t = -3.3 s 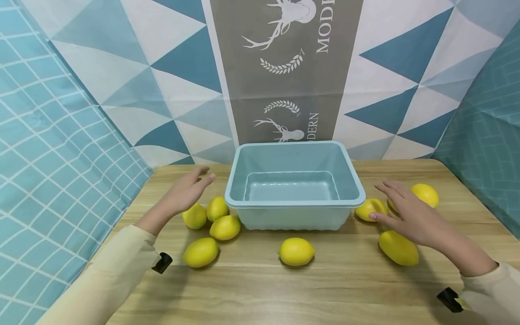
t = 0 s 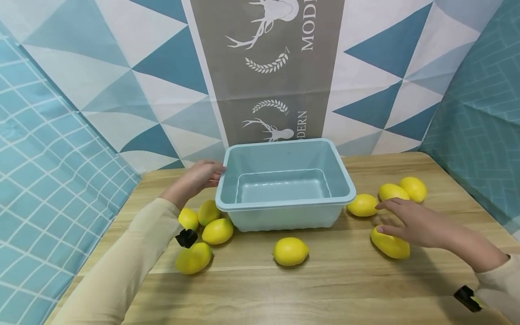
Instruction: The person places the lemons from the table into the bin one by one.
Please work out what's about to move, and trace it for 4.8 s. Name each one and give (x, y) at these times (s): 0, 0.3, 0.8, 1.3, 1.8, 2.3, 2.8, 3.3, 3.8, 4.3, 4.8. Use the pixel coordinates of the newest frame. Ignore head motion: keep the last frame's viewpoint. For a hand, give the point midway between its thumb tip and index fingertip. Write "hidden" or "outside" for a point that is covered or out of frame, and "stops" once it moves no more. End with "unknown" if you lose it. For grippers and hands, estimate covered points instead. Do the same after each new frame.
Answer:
right hand: (372, 221) (373, 226) (375, 234) (374, 237) (373, 240) (375, 245) (376, 247) (377, 248) (377, 247) (376, 247) (372, 247)

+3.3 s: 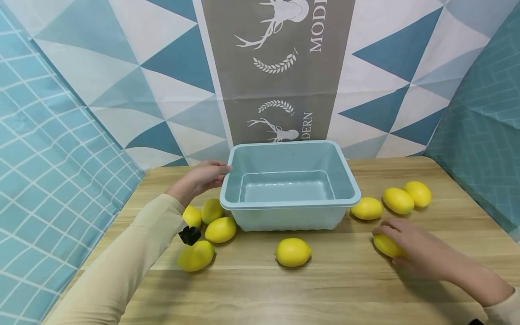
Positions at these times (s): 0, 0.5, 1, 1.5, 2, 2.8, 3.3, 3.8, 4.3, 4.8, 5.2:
yellow lemon: (392, 246) (391, 245) (389, 245) (386, 244) (388, 241) (393, 227) (393, 220) (388, 211) (386, 203) (387, 198) (387, 194)
right hand: (381, 251) (381, 250) (380, 250) (376, 250) (379, 247) (386, 234) (385, 226) (380, 217) (379, 208) (379, 205) (380, 200)

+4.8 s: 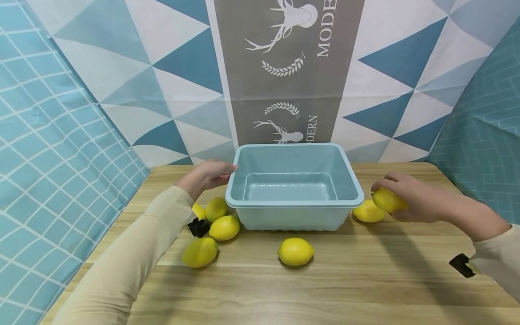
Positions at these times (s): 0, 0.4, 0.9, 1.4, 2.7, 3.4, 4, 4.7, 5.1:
yellow lemon: (390, 200) (390, 196) (388, 188) (381, 179) (356, 166) (338, 160) (321, 160) (309, 155) (305, 155)
right hand: (382, 207) (383, 202) (381, 194) (374, 187) (347, 175) (331, 166) (314, 168) (303, 160) (300, 160)

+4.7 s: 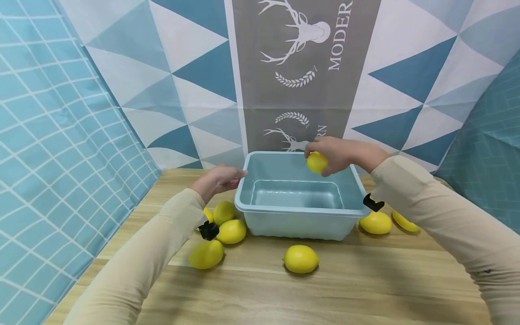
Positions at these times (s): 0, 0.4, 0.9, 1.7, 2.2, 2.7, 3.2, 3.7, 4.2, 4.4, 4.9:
yellow lemon: (318, 162) (315, 162) (313, 163) (311, 165) (315, 173) (323, 185) (323, 188) (323, 194) (318, 197) stops
right hand: (312, 167) (309, 167) (307, 166) (305, 170) (308, 177) (313, 189) (314, 192) (312, 187) (311, 180) (313, 181) (316, 182)

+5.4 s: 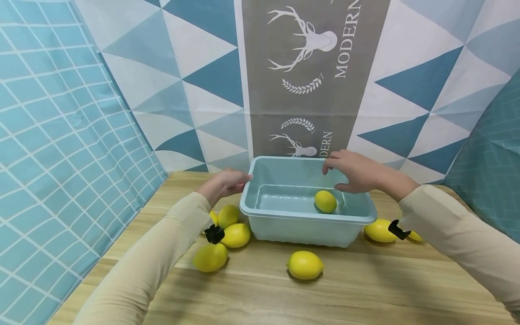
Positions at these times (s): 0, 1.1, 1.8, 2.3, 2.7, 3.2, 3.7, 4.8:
right hand: (328, 184) (349, 179) (379, 179) (389, 188) (389, 197) (385, 209) (381, 216) (376, 229)

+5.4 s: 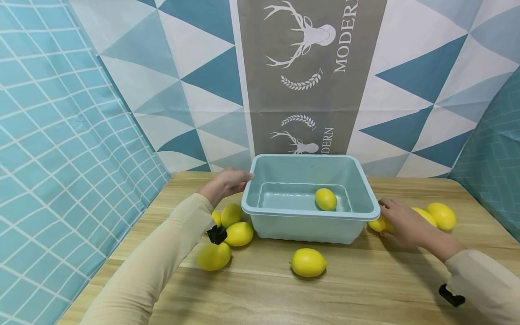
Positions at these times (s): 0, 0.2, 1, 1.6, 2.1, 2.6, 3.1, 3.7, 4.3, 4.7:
yellow lemon: (380, 223) (380, 221) (383, 223) (387, 221) (389, 221) (391, 221) (394, 218) (396, 214) (395, 212) (397, 210)
right hand: (374, 223) (372, 223) (374, 222) (378, 223) (380, 224) (384, 224) (385, 222) (388, 219) stops

